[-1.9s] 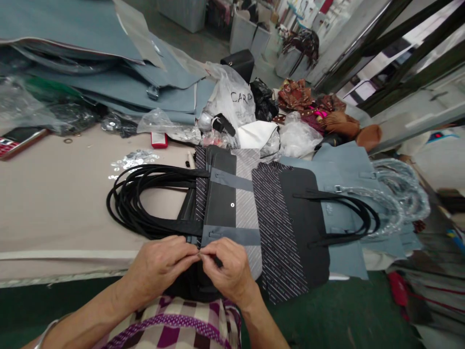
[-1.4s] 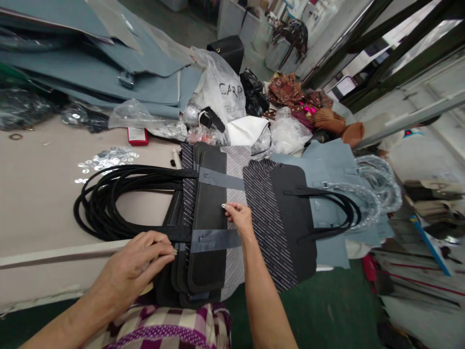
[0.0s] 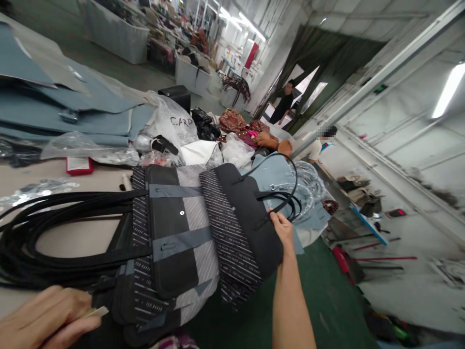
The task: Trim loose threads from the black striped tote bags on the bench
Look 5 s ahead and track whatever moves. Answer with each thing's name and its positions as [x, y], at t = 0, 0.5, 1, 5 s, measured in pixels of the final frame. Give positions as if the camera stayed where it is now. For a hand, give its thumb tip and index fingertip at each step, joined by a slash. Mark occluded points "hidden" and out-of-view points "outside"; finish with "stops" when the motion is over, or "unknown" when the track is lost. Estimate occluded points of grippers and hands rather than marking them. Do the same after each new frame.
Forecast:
strip of yellowish adhesive tape: [93, 306] [116, 310] [112, 291] [66, 293]
right hand: [271, 213]/[267, 214] [162, 285]/[156, 279] [118, 289]/[108, 298] [176, 211]/[185, 209]

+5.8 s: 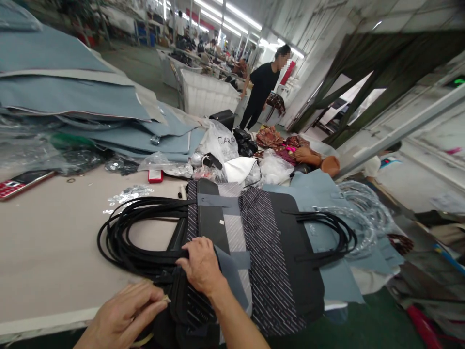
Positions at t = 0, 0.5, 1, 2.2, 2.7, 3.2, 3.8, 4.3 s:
strip of yellowish adhesive tape: [161, 302] [177, 302] [194, 302] [149, 303] [148, 300] [165, 281] [151, 274] [135, 275]
black striped tote bag panel: [222, 233] [229, 263] [270, 243] stops
right hand: [180, 258]/[183, 251] [255, 236]/[247, 228] [318, 254]/[327, 254] unknown

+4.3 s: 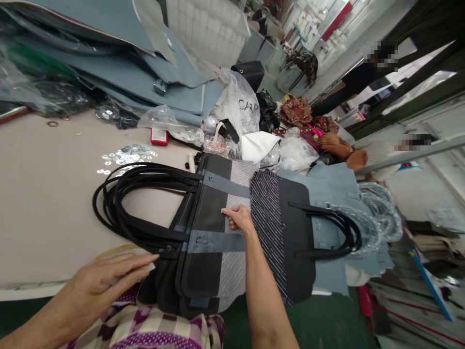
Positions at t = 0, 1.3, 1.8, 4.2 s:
strip of yellowish adhesive tape: [138, 254] [162, 297] [122, 270] [163, 286]
black striped tote bag panel: hidden [219, 233] [219, 233] [284, 243]
left hand: [146, 273]/[156, 263] [161, 300]/[151, 307] [165, 303]/[148, 307] [172, 303]/[159, 304]
right hand: [224, 206]/[231, 210] [331, 257]/[332, 255] [171, 303]/[161, 304] [329, 255]/[328, 252]

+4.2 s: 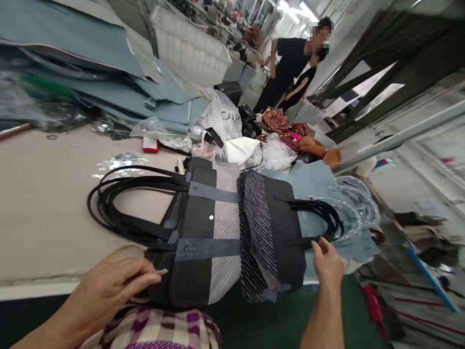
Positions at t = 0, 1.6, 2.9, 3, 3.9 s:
strip of yellowish adhesive tape: [149, 267] [129, 251] [109, 262] [107, 263] [97, 252]
black striped tote bag panel: [270, 235] [262, 222] hidden hidden hidden
black striped tote bag panel: [208, 231] [208, 231] [274, 238] [278, 237] [268, 232]
left hand: [157, 278]/[146, 284] [132, 252]/[126, 262] unknown
right hand: [305, 235]/[307, 235] [208, 214]/[210, 217] [323, 226]/[318, 229] [319, 231]/[323, 234] [127, 269]/[123, 272]

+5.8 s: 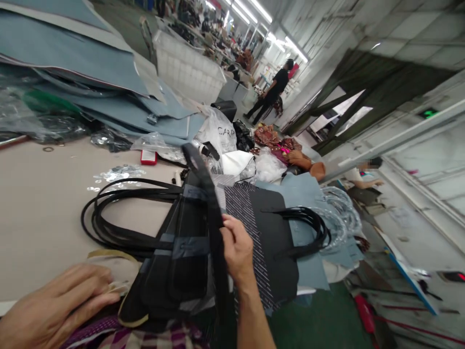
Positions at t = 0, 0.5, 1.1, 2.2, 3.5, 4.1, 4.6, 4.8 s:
strip of yellowish adhesive tape: [127, 275] [146, 293] [147, 276] [120, 272] hidden [111, 278] [116, 257] [115, 260]
black striped tote bag panel: [217, 238] [267, 250] [256, 238] [256, 238] hidden hidden hidden hidden
black striped tote bag panel: [190, 242] [190, 242] [190, 242] [190, 242] [266, 246] [261, 241] stops
right hand: [226, 231]/[221, 227] [300, 251]/[306, 251] [158, 275]/[152, 277] [205, 216]/[211, 215] [289, 240]/[295, 241] [128, 280]/[119, 285] [175, 229]/[171, 230] [196, 239]/[193, 243]

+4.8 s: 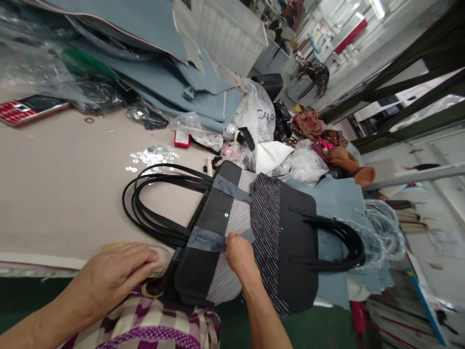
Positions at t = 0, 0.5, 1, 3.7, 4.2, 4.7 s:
strip of yellowish adhesive tape: [154, 258] [157, 253] [127, 238] [125, 300] hidden hidden
left hand: [157, 263]/[152, 269] [156, 259]/[154, 262] [173, 265]/[179, 263] [94, 328]/[83, 322] unknown
right hand: [224, 236]/[221, 240] [241, 207]/[239, 208] [224, 214]/[224, 215] unknown

